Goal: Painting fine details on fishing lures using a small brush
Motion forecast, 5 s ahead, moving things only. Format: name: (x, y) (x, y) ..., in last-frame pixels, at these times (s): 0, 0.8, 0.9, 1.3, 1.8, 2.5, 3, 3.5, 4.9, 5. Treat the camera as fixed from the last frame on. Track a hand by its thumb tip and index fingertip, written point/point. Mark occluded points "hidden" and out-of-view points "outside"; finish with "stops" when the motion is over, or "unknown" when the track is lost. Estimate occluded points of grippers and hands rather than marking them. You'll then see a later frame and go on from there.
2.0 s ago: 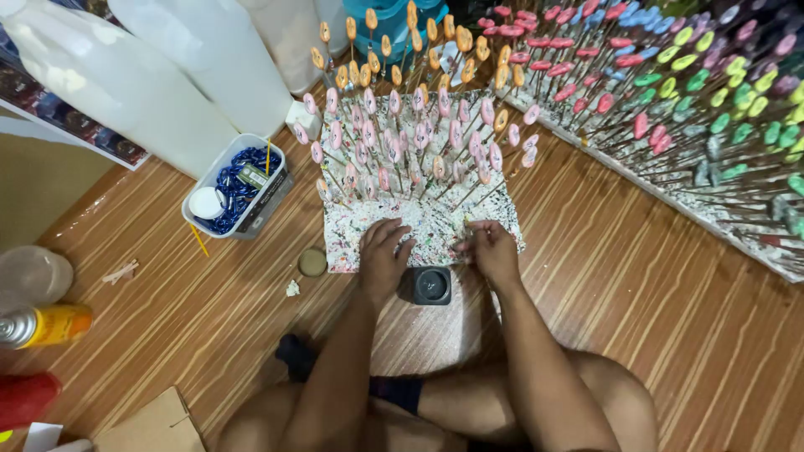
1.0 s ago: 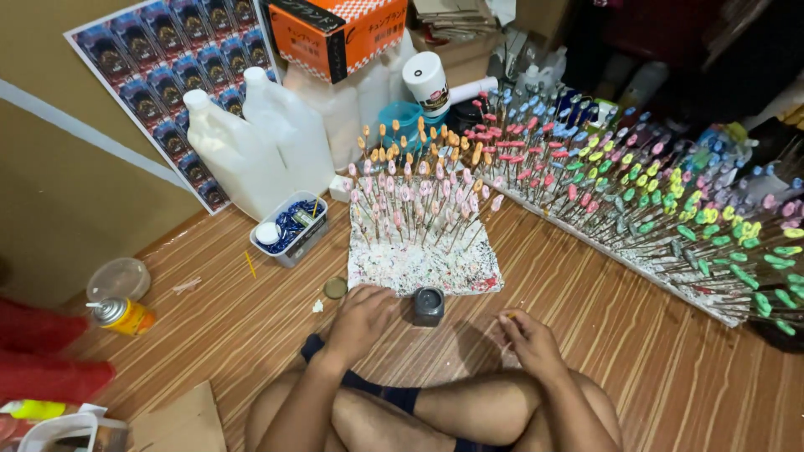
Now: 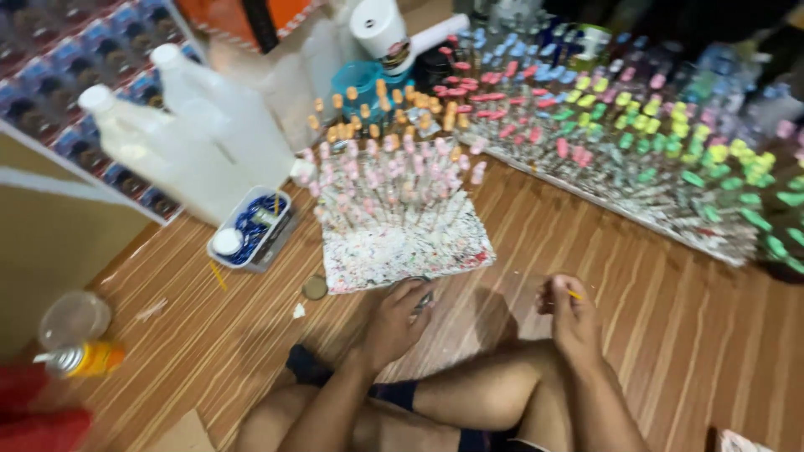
small yellow paintbrush: (573, 295) outside outside outside hidden hidden (452, 278) (434, 277) (442, 268) (441, 269)
pink fishing lure on a stick: hidden outside outside outside outside (461, 280) (352, 225) (361, 221) (400, 281) (401, 282)
left hand: (428, 308)/(438, 287) outside outside outside outside (420, 312)/(416, 286) (359, 268)/(371, 260) (365, 258)/(370, 246) (393, 290)/(404, 296) (392, 294)/(406, 296)
right hand: (560, 279)/(546, 282) outside outside outside outside (435, 297)/(433, 296) (441, 279)/(424, 276) (431, 278)/(428, 276) (424, 272)/(421, 275) (424, 273)/(421, 275)

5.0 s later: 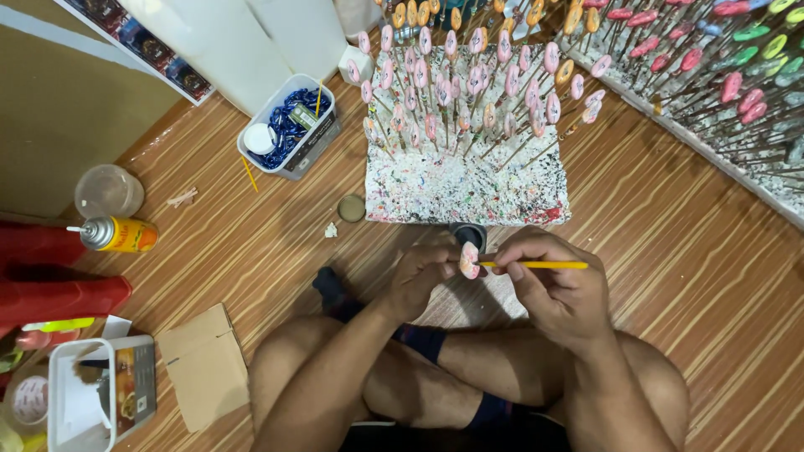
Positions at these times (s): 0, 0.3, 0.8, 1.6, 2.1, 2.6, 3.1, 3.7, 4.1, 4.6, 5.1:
small yellow paintbrush: (535, 265) (534, 265) (536, 271) (535, 268) (541, 264) (533, 287) (555, 289) (495, 237) (507, 227) (518, 247) (520, 247)
pink fishing lure on a stick: (470, 260) (472, 263) (474, 265) (474, 270) (476, 271) (472, 268) (467, 255) (434, 184) (450, 195) (466, 229) (466, 228)
left hand: (452, 265)/(469, 270) (457, 266)/(475, 271) (456, 268)/(472, 274) (462, 273)/(486, 280) (461, 272)/(477, 278) (457, 270)/(472, 276) (450, 261)/(464, 268) (430, 222)/(446, 207) (446, 230)/(464, 222) (475, 260)/(490, 244) (479, 259)/(491, 246)
right hand: (509, 264)/(502, 264) (507, 262)/(500, 265) (508, 266)/(502, 271) (510, 264)/(502, 267) (511, 258)/(501, 259) (506, 282)/(497, 288) (525, 288)/(499, 287) (492, 242)/(490, 236) (511, 231)/(502, 223) (499, 249)/(500, 242) (501, 242)/(497, 242)

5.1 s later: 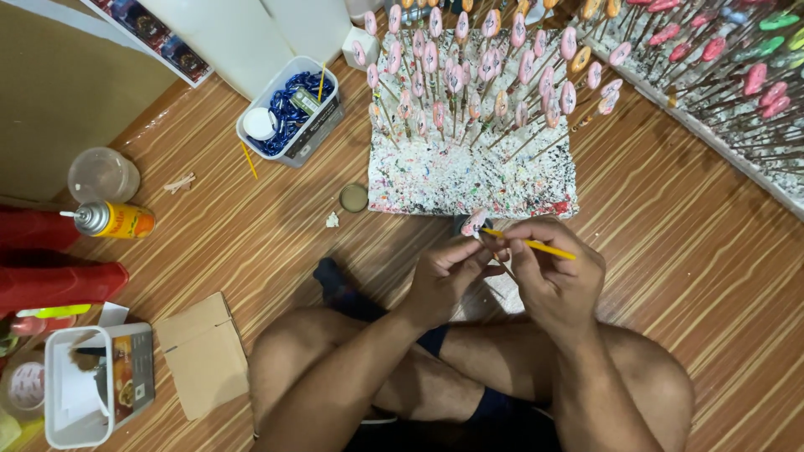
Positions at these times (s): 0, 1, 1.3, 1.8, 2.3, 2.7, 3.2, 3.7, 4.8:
small yellow paintbrush: (530, 244) (550, 236) (499, 234) (506, 230) (528, 262) (515, 262) (528, 249) (508, 263) (592, 180)
pink fishing lure on a stick: (474, 222) (458, 206) (407, 184) (415, 192) (462, 235) (461, 235) (463, 236) (459, 230) (647, 121)
left hand: (486, 254)/(498, 241) (470, 237)/(480, 232) (419, 215)/(434, 201) (431, 224)/(448, 208) (484, 260)/(494, 247) (490, 261)/(499, 250) (492, 257)/(501, 244) (486, 257)/(493, 248) (443, 197)/(435, 180)
right hand: (510, 238)/(506, 237) (541, 231)/(525, 229) (500, 240)/(495, 233) (508, 234)/(501, 226) (506, 260)/(511, 248) (493, 254)/(491, 250) (504, 240)/(500, 238) (485, 252)/(483, 250) (576, 167)/(580, 162)

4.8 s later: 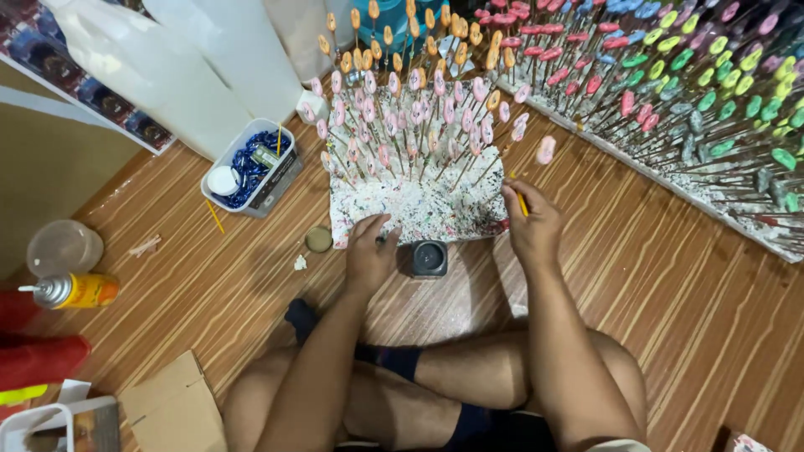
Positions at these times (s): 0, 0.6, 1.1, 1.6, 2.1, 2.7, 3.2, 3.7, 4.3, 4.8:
small yellow paintbrush: (521, 202) (495, 184) (492, 184) (489, 188) (474, 202) (474, 220) (484, 257) (435, 233) (435, 227) (435, 226)
pink fishing lure on a stick: (546, 149) (513, 139) (508, 134) (505, 140) stops
right hand: (506, 193)/(508, 188) (482, 175)/(483, 171) (481, 175)/(481, 172) (478, 179)/(479, 176) (475, 207)/(471, 201) (480, 228)/(479, 228) (476, 288)/(474, 252) (433, 284)/(434, 239) stops

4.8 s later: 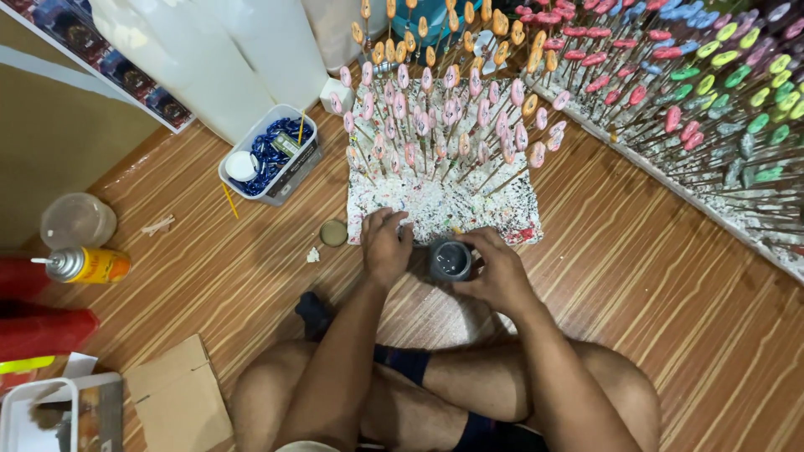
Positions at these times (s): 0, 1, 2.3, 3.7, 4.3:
small yellow paintbrush: (457, 231) (451, 239) (448, 235) (443, 245) (442, 247)
small dark paint jar: (451, 261) (447, 269) (442, 265) (438, 275) (437, 276)
right hand: (453, 285)/(460, 240) (453, 294)/(453, 248) (446, 288)/(449, 244) (445, 302)/(446, 257) (442, 304)/(446, 260)

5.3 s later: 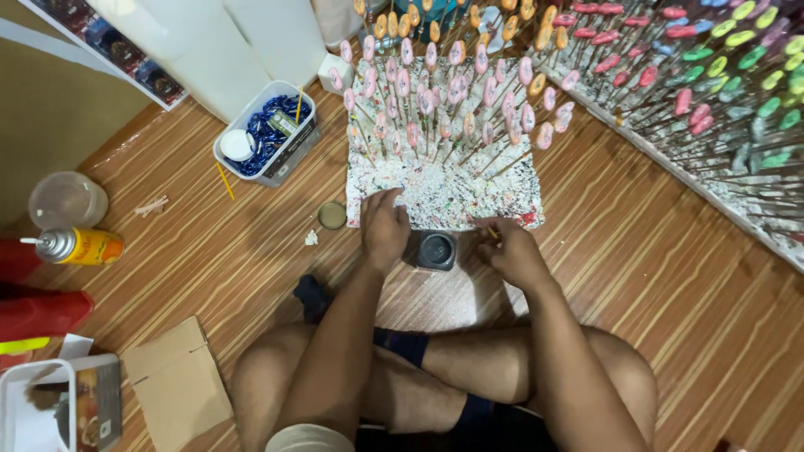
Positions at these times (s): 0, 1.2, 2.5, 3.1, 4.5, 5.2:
small yellow paintbrush: (491, 231) outside outside hidden (469, 233) (518, 217)
pink fishing lure on a stick: hidden outside outside (483, 221) (428, 167) (446, 197)
left hand: (402, 210)/(402, 192) outside (633, 337)/(657, 315) (455, 262)/(452, 227) (416, 194)/(428, 183) (435, 214)/(449, 221)
right hand: (481, 252)/(480, 228) outside (766, 427)/(763, 426) (463, 247)/(461, 244) (461, 239)/(459, 233) (520, 210)/(510, 212)

